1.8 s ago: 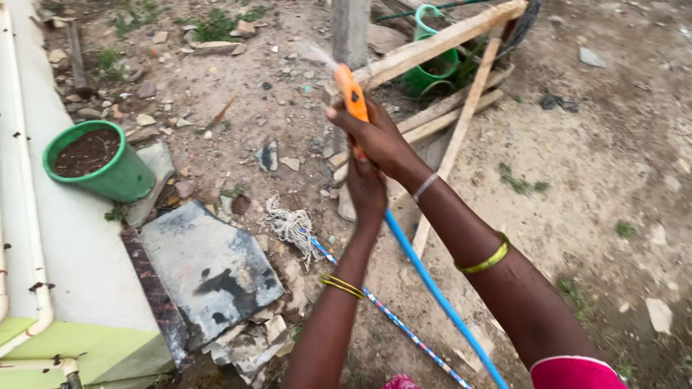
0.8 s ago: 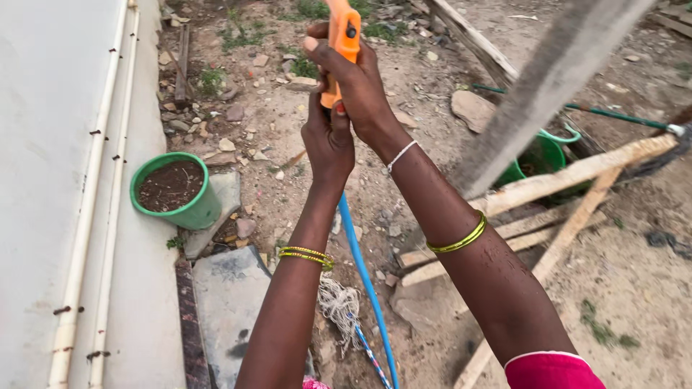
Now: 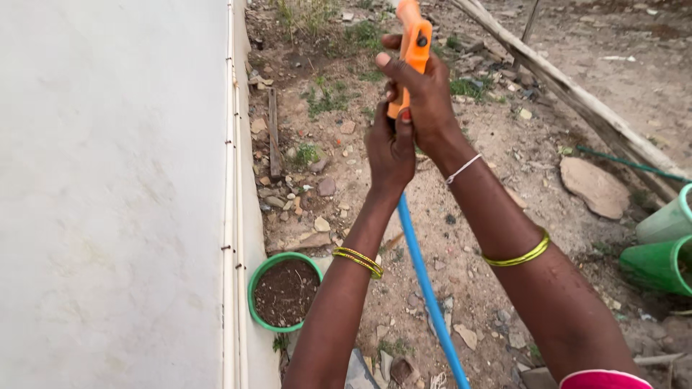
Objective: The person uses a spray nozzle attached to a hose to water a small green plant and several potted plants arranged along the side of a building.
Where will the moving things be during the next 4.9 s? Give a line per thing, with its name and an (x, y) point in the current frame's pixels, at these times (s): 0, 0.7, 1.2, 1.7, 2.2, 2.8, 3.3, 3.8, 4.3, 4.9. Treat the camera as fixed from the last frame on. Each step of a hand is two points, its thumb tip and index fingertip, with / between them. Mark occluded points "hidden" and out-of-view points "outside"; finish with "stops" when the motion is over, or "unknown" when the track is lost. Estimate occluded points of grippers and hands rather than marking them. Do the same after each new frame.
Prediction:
orange spray nozzle with blue hose: (414, 43) outside (463, 95) (431, 167) (373, 186) (272, 40) outside (353, 62) (444, 162) (405, 207)
left hand: (405, 113)/(402, 95) (407, 46)/(409, 51) (456, 151)/(441, 137) (419, 226)/(411, 192) (361, 256)/(367, 207) (277, 109)/(276, 78) outside (352, 130)/(352, 101) (418, 240)/(414, 192) (401, 271)/(413, 260)
right hand: (380, 67)/(385, 50) outside (430, 113)/(433, 79) (391, 178)/(401, 148) (322, 205)/(340, 159) (218, 66)/(232, 20) outside (307, 85)/(316, 46) (401, 187)/(413, 139) (363, 236)/(369, 190)

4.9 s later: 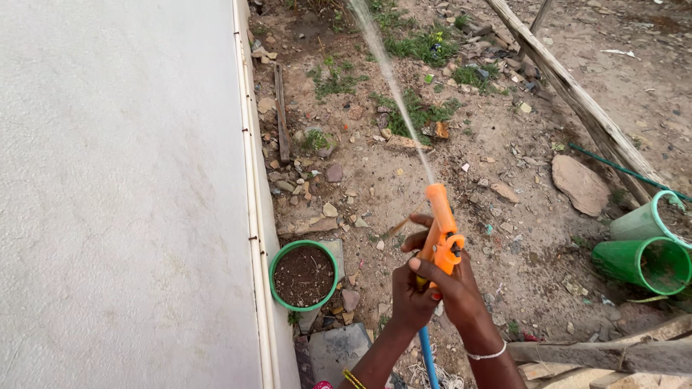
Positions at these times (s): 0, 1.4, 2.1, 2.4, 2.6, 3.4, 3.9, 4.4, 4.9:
orange spray nozzle with blue hose: (443, 236) (370, 239) (408, 248) (396, 250) (380, 251) (438, 259) (451, 259) (433, 247) (442, 251)
left hand: (438, 287)/(439, 271) (339, 306)/(358, 248) (374, 314)/(396, 271) (363, 320)/(386, 265) (351, 327)/(371, 268) (395, 321)/(422, 271) (413, 319)/(429, 281) (405, 308)/(414, 270) (411, 308)/(416, 285)
right hand: (416, 264)/(416, 221) (343, 277)/(346, 241) (373, 283)/(384, 247) (368, 286)/(376, 248) (358, 290)/(359, 253) (402, 289)/(414, 251) (412, 291)/(425, 247) (393, 286)/(405, 240) (401, 283)/(416, 241)

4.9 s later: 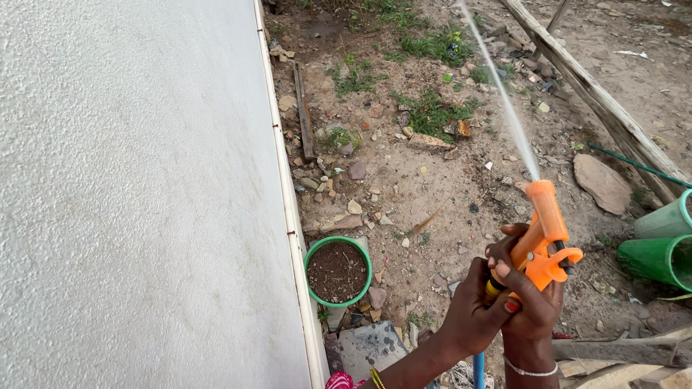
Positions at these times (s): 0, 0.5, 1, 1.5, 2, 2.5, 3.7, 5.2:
orange spray nozzle with blue hose: (543, 238) (540, 241) (548, 242) (547, 236) (581, 237) (565, 241) (466, 234) (493, 274)
left hand: (514, 295)/(502, 274) (517, 302)/(503, 279) (513, 308)/(518, 275) (516, 303)/(520, 275) (542, 298)/(552, 291) (534, 306)/(543, 293) (449, 295)/(445, 265) (474, 333)/(465, 292)
right hand: (504, 269)/(512, 228) (506, 274)/(513, 230) (508, 275)/(516, 230) (511, 271)/(518, 226) (543, 268)/(557, 228) (530, 274)/(532, 231) (431, 270)/(435, 230) (451, 301)/(464, 261)

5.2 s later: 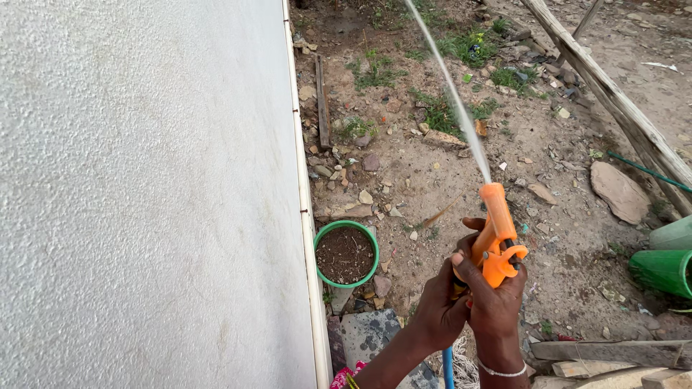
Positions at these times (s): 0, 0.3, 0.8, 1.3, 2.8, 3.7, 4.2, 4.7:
orange spray nozzle with blue hose: (497, 238) (501, 241) (501, 246) (512, 251) (525, 263) (564, 279) (550, 278) (554, 286)
left hand: (476, 291)/(470, 258) (479, 294)/(476, 264) (479, 295)/(471, 272) (489, 304)/(485, 274) (500, 318)/(494, 283) (540, 335)/(540, 300) (535, 341)/(525, 298) (537, 352)/(529, 301)
right hand: (455, 259)/(471, 224) (461, 263)/(478, 227) (460, 268)/(476, 231) (469, 270)/(487, 237) (482, 285)/(498, 247) (522, 295)/(538, 262) (513, 299)/(525, 261) (514, 306)/(528, 268)

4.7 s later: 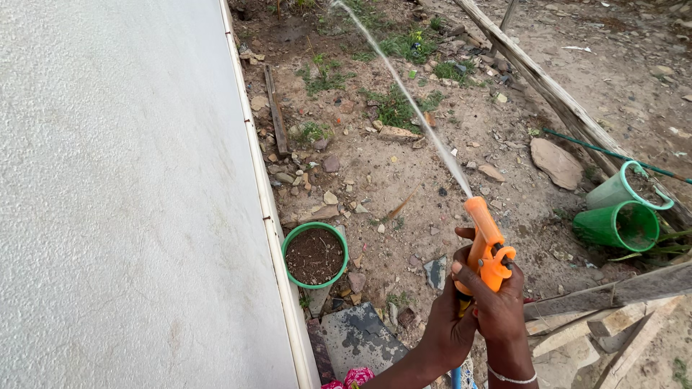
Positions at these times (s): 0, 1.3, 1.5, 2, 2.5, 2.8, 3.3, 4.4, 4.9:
orange spray nozzle with blue hose: (487, 245) (465, 251) (471, 249) (469, 251) (455, 257) (448, 264) (457, 255) (465, 256) (494, 253)
left hand: (476, 305)/(470, 264) (466, 301)/(459, 272) (469, 300)/(462, 269) (469, 305)/(463, 274) (463, 308)/(449, 274) (462, 313)/(436, 273) (464, 306)/(450, 273) (473, 306)/(463, 275) (484, 303)/(481, 264)
right hand: (456, 269)/(464, 234) (438, 270)/(440, 243) (443, 269)/(448, 242) (443, 271)/(446, 242) (432, 279)/(433, 246) (428, 288)/(424, 256) (435, 275)/(436, 248) (442, 275)/(443, 249) (464, 267)/(472, 242)

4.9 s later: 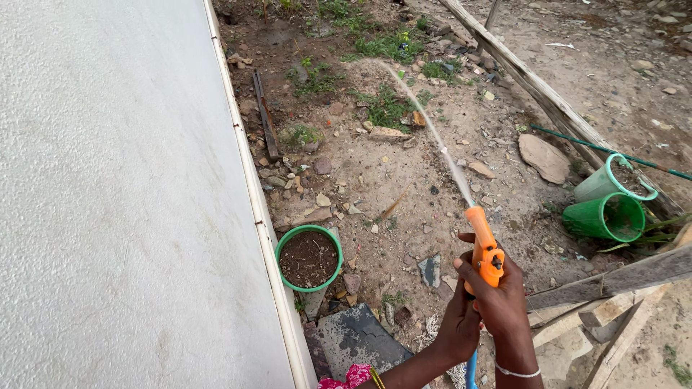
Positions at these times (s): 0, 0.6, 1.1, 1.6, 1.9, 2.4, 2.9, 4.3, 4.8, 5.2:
orange spray nozzle with blue hose: (484, 249) (495, 253) (528, 260) (526, 259) (528, 262) (526, 273) (542, 287) (522, 291) (486, 295) (522, 292)
left hand: (476, 299)/(472, 260) (488, 302)/(479, 263) (520, 315)/(512, 263) (522, 322)/(512, 279) (517, 320)/(509, 277) (515, 332)/(513, 298) (522, 346)/(522, 317) (505, 348)/(501, 313) (490, 352)/(484, 312) (509, 348)/(508, 312)
right hand: (456, 264)/(462, 239) (464, 270)/(472, 242) (493, 275)/(505, 243) (494, 278)/(499, 246) (495, 278)/(500, 246) (495, 288)/(502, 259) (512, 294)/(517, 270) (490, 311)/(495, 281) (462, 322)/(461, 293) (488, 313)/(492, 285)

